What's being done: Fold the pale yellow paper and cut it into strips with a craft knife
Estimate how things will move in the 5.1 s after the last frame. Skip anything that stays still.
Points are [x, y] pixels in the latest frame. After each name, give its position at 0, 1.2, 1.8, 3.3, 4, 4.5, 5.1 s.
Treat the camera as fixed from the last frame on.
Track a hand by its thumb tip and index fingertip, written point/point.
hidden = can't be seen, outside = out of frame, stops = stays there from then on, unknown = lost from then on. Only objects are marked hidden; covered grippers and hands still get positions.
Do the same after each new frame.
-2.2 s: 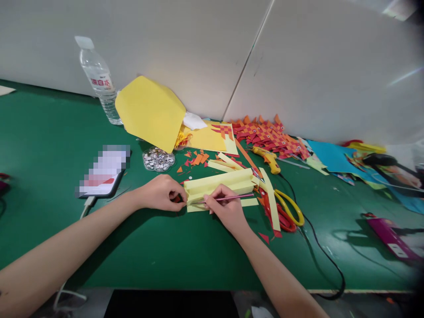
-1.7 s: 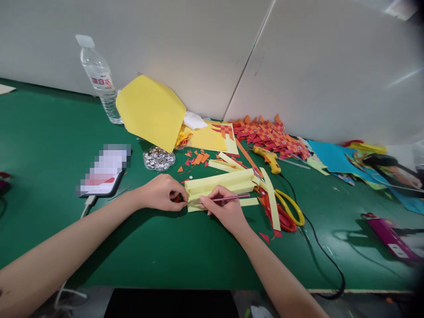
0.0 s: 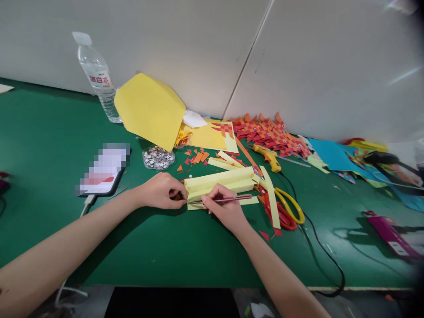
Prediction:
folded pale yellow paper: [219, 181] [219, 182] [220, 179] [224, 175] [231, 187] [225, 186] [219, 184]
pink craft knife: [225, 200] [224, 203] [225, 203] [241, 182] [236, 208] [226, 214] [245, 196]
left hand: [183, 201]/[184, 202] [182, 201]/[184, 202] [183, 192]/[185, 194] [191, 191]/[188, 193] [190, 178]/[192, 181] [189, 191]/[191, 167] [187, 192]/[189, 161]
right hand: [202, 197]/[210, 204] [201, 198]/[209, 205] [201, 199]/[209, 207] [227, 172]/[230, 183] [250, 207]/[242, 211] [241, 207]/[235, 209] [229, 191]/[228, 197]

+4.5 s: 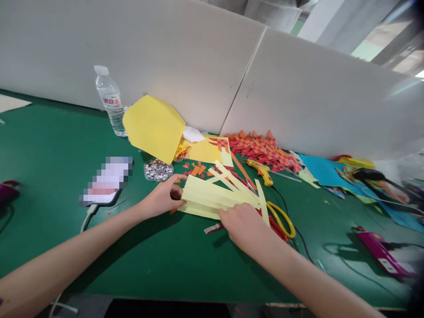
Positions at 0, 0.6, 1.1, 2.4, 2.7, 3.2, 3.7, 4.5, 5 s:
pink craft knife: [219, 226] [235, 209] [220, 202] [249, 203] [259, 203] [278, 205] [267, 210] [221, 201] [254, 203]
left hand: [185, 202]/[188, 180] [184, 204]/[186, 174] stops
right hand: [233, 219]/[227, 222] [221, 203]/[220, 209] [210, 198]/[213, 203] [241, 199]/[244, 203] [249, 199]/[254, 204] [263, 200]/[269, 205] [252, 204]/[256, 210] [212, 197]/[217, 202] [245, 199]/[249, 203]

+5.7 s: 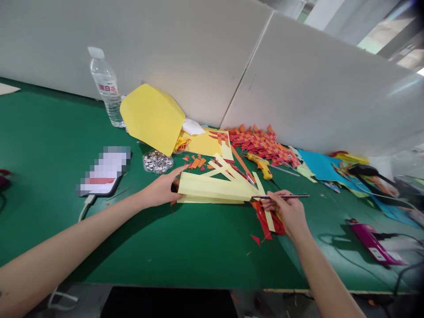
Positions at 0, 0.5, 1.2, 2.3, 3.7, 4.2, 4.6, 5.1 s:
pink craft knife: [281, 197] [256, 199] [217, 192] [264, 196] [216, 191] [215, 192] [211, 192] [218, 192]
right hand: [267, 193]/[272, 196] [242, 193]/[245, 199] [208, 190]/[212, 195] [253, 193]/[256, 196] [206, 189]/[211, 195] [203, 189]/[208, 194] [201, 189]/[206, 194] [207, 188]/[213, 194]

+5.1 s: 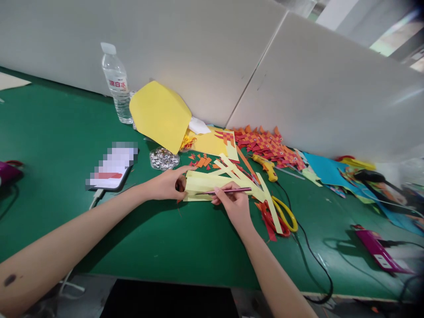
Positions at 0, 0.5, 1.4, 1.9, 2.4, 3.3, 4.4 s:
pink craft knife: [225, 192] [221, 193] [237, 191] [254, 191] [271, 191] [219, 189] [234, 188]
right hand: [215, 187]/[220, 193] [213, 187]/[218, 193] [228, 188]/[232, 193] [245, 188]/[248, 192] [260, 187]/[264, 192] [208, 187]/[213, 193] [222, 183]/[227, 190]

